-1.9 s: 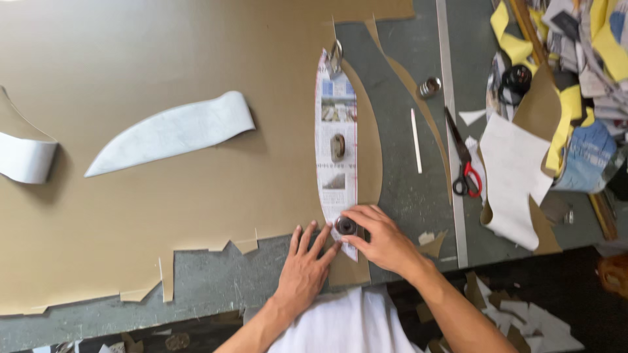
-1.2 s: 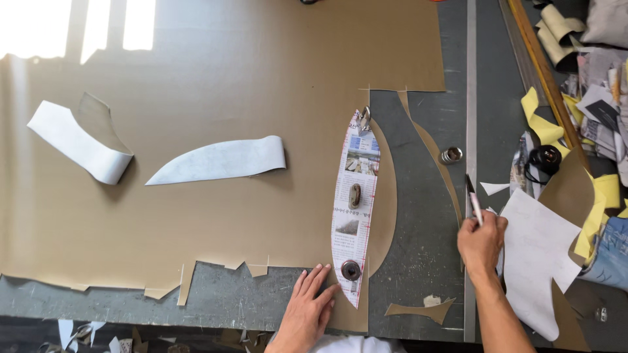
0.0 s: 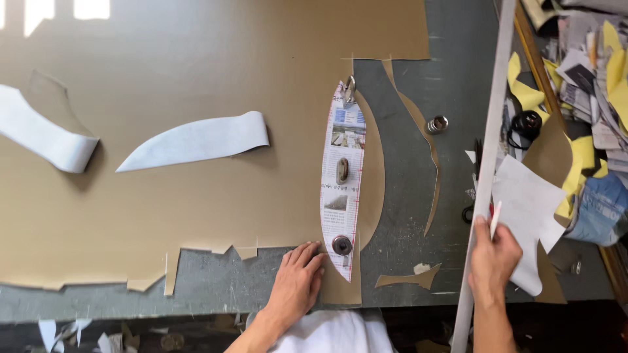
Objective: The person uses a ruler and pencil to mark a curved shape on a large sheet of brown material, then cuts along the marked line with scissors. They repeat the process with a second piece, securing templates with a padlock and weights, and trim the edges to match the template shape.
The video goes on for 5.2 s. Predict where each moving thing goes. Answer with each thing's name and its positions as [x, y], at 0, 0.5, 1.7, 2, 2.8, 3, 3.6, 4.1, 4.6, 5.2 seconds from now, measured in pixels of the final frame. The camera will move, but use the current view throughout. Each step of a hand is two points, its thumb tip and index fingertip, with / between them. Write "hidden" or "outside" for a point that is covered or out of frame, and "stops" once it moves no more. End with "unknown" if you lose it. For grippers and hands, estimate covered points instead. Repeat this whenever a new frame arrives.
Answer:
long metal ruler: [488, 162] [410, 213] [389, 203] [387, 203] [386, 200] [386, 199] [387, 200] [380, 209] [375, 198] [376, 143]
white pencil: [496, 220] outside outside outside outside outside outside [418, 349] [408, 239] [380, 204]
left hand: [318, 274]/[322, 257] [339, 195]/[349, 186] [357, 139]/[384, 133] [356, 141]/[382, 134] [357, 139]/[382, 133] [357, 139]/[382, 133] [362, 140]/[382, 133] [380, 147]/[382, 129] [382, 135]/[393, 121] [376, 142]/[396, 116]
right hand: [481, 222]/[478, 224] outside outside outside outside outside outside outside/[417, 348] [405, 248]/[393, 235] [374, 216]/[374, 210]

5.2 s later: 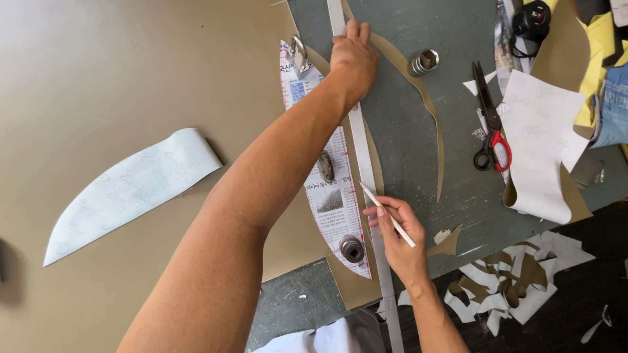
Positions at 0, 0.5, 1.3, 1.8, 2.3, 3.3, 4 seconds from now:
long metal ruler: [364, 162] [366, 182] [381, 174] [470, 126] [509, 116] [519, 118] [497, 215]
white pencil: [388, 215] [360, 141] [444, 344] [485, 291] [523, 212] [485, 161] [467, 164]
red and black scissors: [490, 124] [490, 124] [490, 124] [490, 124] [490, 124] [490, 124] [508, 115]
left hand: [346, 101]/[359, 55] [360, 78]/[357, 55] [349, 91]/[362, 43] [407, 281]/[382, 241] [378, 274]/[360, 237] [378, 269]/[362, 231] [376, 271]/[372, 238]
right hand: [380, 212]/[376, 201] [349, 127]/[351, 123] [421, 336]/[427, 323] [447, 277]/[462, 270] [483, 194]/[499, 174] [467, 156]/[468, 135] [503, 148]/[521, 111]

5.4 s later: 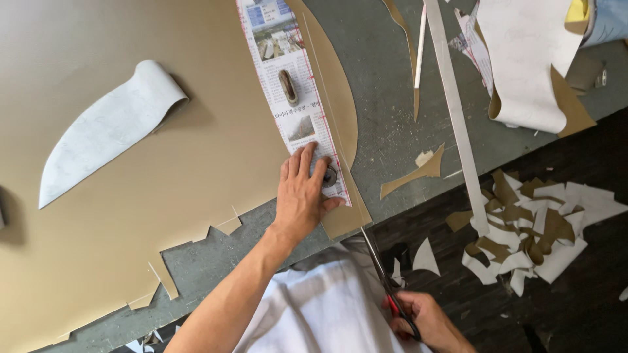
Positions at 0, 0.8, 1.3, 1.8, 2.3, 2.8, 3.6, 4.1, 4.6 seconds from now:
red and black scissors: [387, 282] [376, 269] [377, 271] [378, 267] [375, 257] [372, 253] [370, 241] [366, 227] [359, 209]
right hand: [388, 325]/[383, 307] [367, 302]/[371, 286] [365, 303]/[373, 288] [363, 300]/[372, 286] [360, 292]/[371, 281] [357, 288]/[369, 274] [356, 273]/[368, 263] [351, 261]/[364, 251] [348, 250]/[356, 239]

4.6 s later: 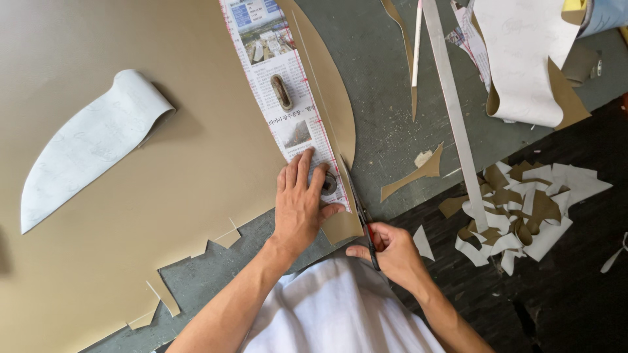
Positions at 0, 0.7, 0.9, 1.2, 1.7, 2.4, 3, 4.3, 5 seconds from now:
red and black scissors: [361, 215] [357, 198] [355, 191] [351, 180] [344, 162] [338, 136] [327, 105] [329, 91] [331, 68]
left hand: [341, 211]/[324, 166] [342, 208]/[324, 166] [342, 208]/[324, 166] [338, 206]/[323, 164] [335, 206]/[321, 163] [339, 204]/[320, 162] [339, 202]/[319, 161] outside outside
right hand: [351, 255]/[358, 242] [345, 235]/[352, 227] [342, 226]/[351, 220] [339, 216]/[347, 209] [332, 195]/[343, 192] [324, 168]/[335, 165] [316, 139]/[326, 138] [318, 127]/[325, 122] [328, 105]/[334, 100]

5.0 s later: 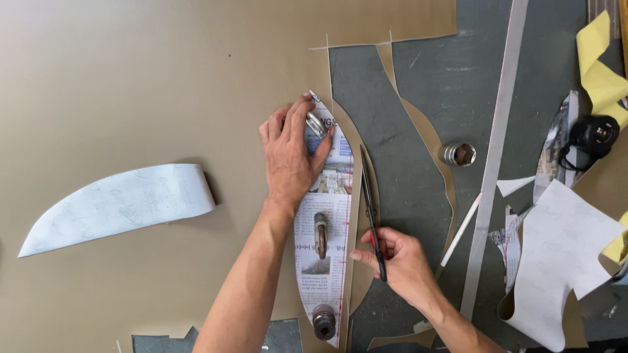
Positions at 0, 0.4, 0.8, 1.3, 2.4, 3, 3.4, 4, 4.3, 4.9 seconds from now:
red and black scissors: [371, 216] [376, 201] [380, 193] [382, 183] [371, 149] [359, 131] [362, 129] [384, 156] [389, 262] [374, 306]
padlock with silver shackle: [315, 124] [315, 124] [315, 124] [315, 124] [315, 124] [315, 124] [315, 124] [315, 124] [316, 111] [344, 92]
left hand: [331, 132]/[312, 103] [327, 130]/[307, 102] [326, 132]/[306, 103] [326, 132]/[304, 100] [326, 131]/[304, 101] [325, 129]/[304, 101] [327, 131]/[305, 102] [328, 128]/[301, 86] [328, 128]/[306, 95] [340, 107]/[332, 68]
right hand: [355, 255]/[362, 243] [364, 245]/[372, 232] [371, 236]/[380, 223] [373, 223]/[382, 210] [367, 193]/[379, 178] [361, 175]/[376, 163] [359, 172]/[373, 158] [379, 195]/[387, 182] [391, 302]/[394, 289] [368, 341]/[372, 327]

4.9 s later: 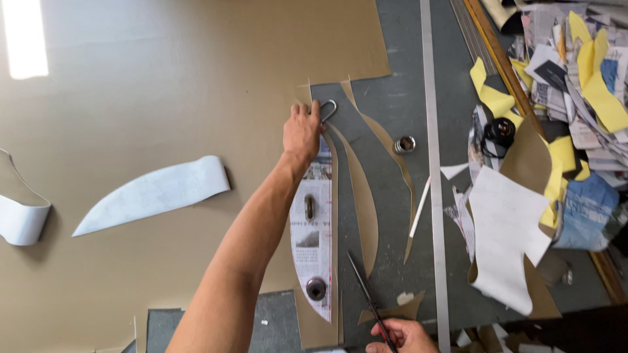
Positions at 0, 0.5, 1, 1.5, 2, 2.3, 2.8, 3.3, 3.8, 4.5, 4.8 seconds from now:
red and black scissors: [374, 310] outside outside outside outside outside outside outside outside outside outside
dark round socket weight: [316, 288] [316, 288] [323, 309] [332, 303] stops
padlock with silver shackle: [323, 115] [304, 127] hidden hidden hidden hidden hidden hidden hidden hidden hidden
left hand: [323, 129]/[314, 102] [301, 258]/[297, 249] [316, 325]/[312, 300] outside/[302, 340] outside/[303, 342] outside/[303, 342] outside/[303, 343] outside/[302, 345] outside/[301, 345] outside/[299, 345] outside/[297, 342]
right hand: [371, 344]/[375, 335] outside outside outside outside outside outside outside outside outside outside

